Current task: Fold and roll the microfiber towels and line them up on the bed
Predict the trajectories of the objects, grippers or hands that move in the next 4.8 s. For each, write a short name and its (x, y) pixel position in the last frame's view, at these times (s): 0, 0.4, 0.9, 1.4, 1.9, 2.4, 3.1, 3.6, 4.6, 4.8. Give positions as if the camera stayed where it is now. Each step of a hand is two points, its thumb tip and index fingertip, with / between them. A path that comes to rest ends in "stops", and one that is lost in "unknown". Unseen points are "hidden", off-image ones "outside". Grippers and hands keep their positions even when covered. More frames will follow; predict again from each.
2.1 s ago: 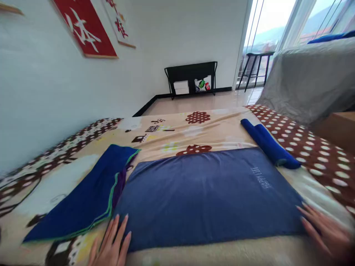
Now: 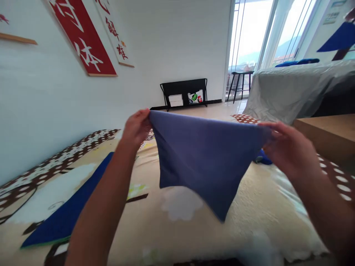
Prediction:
gray-blue microfiber towel with white lettering: (202, 154) (180, 139) (185, 117) (196, 178) (197, 180) (197, 186) stops
left hand: (151, 109)/(150, 114) (111, 98)/(107, 95) (138, 98)/(137, 96) (164, 211)/(162, 207) (160, 219)/(158, 212) (153, 230)/(152, 228) (168, 223)/(170, 204) (177, 196)/(178, 183) (173, 156)/(171, 154) (174, 156)/(172, 154)
right hand: (272, 124)/(260, 127) (240, 72)/(242, 73) (223, 83)/(225, 82) (238, 191)/(237, 186) (243, 203)/(242, 194) (252, 218)/(248, 211) (235, 213)/(233, 193) (214, 185)/(211, 173) (211, 150)/(213, 148) (212, 150)/(214, 148)

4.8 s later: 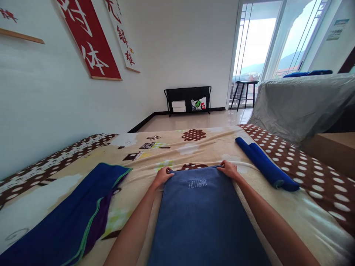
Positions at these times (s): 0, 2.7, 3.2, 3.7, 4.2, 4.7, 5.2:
gray-blue microfiber towel with white lettering: (202, 213) (204, 221) stops

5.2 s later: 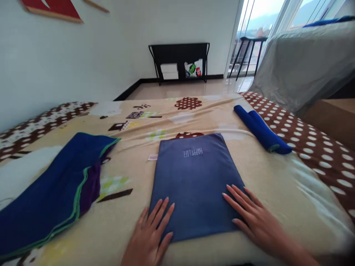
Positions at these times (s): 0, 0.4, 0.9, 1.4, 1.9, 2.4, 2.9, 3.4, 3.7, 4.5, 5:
left hand: (173, 232)/(177, 210) (148, 246)/(163, 228) (141, 237)/(148, 232) (145, 221)/(148, 220) (143, 223)/(153, 213) (200, 235)/(210, 214) (185, 238)/(194, 218) (147, 234)/(157, 219) (137, 231)/(153, 220) (185, 229)/(194, 217) (185, 228)/(197, 210)
right hand: (232, 222)/(223, 200) (259, 230)/(247, 215) (262, 223)/(252, 218) (249, 202)/(247, 196) (253, 206)/(246, 202) (244, 217)/(242, 205) (227, 244)/(219, 212) (247, 211)/(237, 203) (254, 207)/(243, 203) (219, 225)/(206, 214) (213, 222)/(202, 207)

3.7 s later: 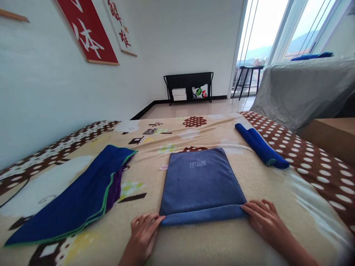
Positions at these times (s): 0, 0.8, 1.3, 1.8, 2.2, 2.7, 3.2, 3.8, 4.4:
gray-blue microfiber towel with white lettering: (201, 185) (201, 189) (201, 189) (201, 189) (201, 189) (201, 188) (201, 194) stops
left hand: (151, 224)/(164, 216) (190, 225)/(198, 215) (190, 225)/(200, 210) (194, 214)/(198, 198) (167, 217)/(175, 203) (161, 216)/(169, 210) (172, 220)/(180, 209) (191, 221)/(199, 203) (195, 213)/(199, 196)
right hand: (252, 212)/(242, 208) (219, 224)/(208, 213) (214, 222)/(205, 207) (210, 214)/(204, 197) (241, 211)/(234, 193) (246, 205)/(238, 201) (237, 212)/(228, 202) (211, 217)/(206, 201) (209, 211)/(204, 196)

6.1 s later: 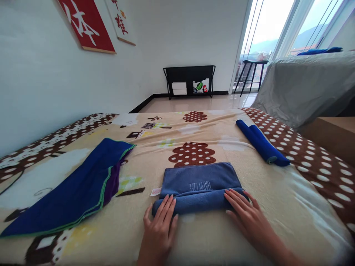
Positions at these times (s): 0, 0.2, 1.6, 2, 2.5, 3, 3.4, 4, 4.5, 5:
gray-blue microfiber towel with white lettering: (201, 191) (202, 194) (200, 193) (199, 192) (198, 191) (199, 192) (200, 189) (199, 199) (200, 197) (200, 196)
left hand: (172, 220)/(177, 204) (169, 195)/(171, 186) (167, 166)/(166, 169) (167, 165)/(167, 167) (183, 182)/(188, 169) (160, 201)/(169, 188) (166, 214)/(177, 200) (183, 211)/(193, 196) (179, 219)/(184, 197) (184, 212)/(189, 191)
right hand: (232, 214)/(225, 197) (231, 183)/(228, 175) (227, 161)/(225, 161) (225, 161)/(223, 161) (214, 179)/(208, 164) (237, 190)/(228, 176) (238, 202)/(223, 194) (222, 209)/(207, 194) (231, 211)/(219, 192) (215, 214)/(204, 192)

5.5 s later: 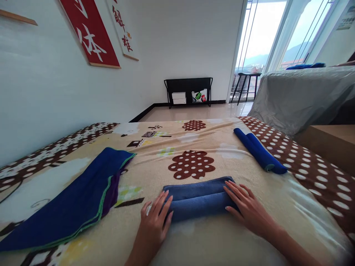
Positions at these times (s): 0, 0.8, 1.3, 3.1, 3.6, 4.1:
gray-blue microfiber towel with white lettering: (200, 202) (199, 203) (199, 195) (296, 188) (256, 105) (243, 143)
left hand: (168, 215)/(174, 200) (187, 208)/(192, 192) (180, 212)/(178, 192) (206, 237)/(213, 223) unknown
right hand: (230, 210)/(224, 191) (213, 205)/(201, 190) (222, 205)/(217, 185) (293, 155)/(280, 141) (263, 100)/(263, 92) (257, 162)/(247, 159)

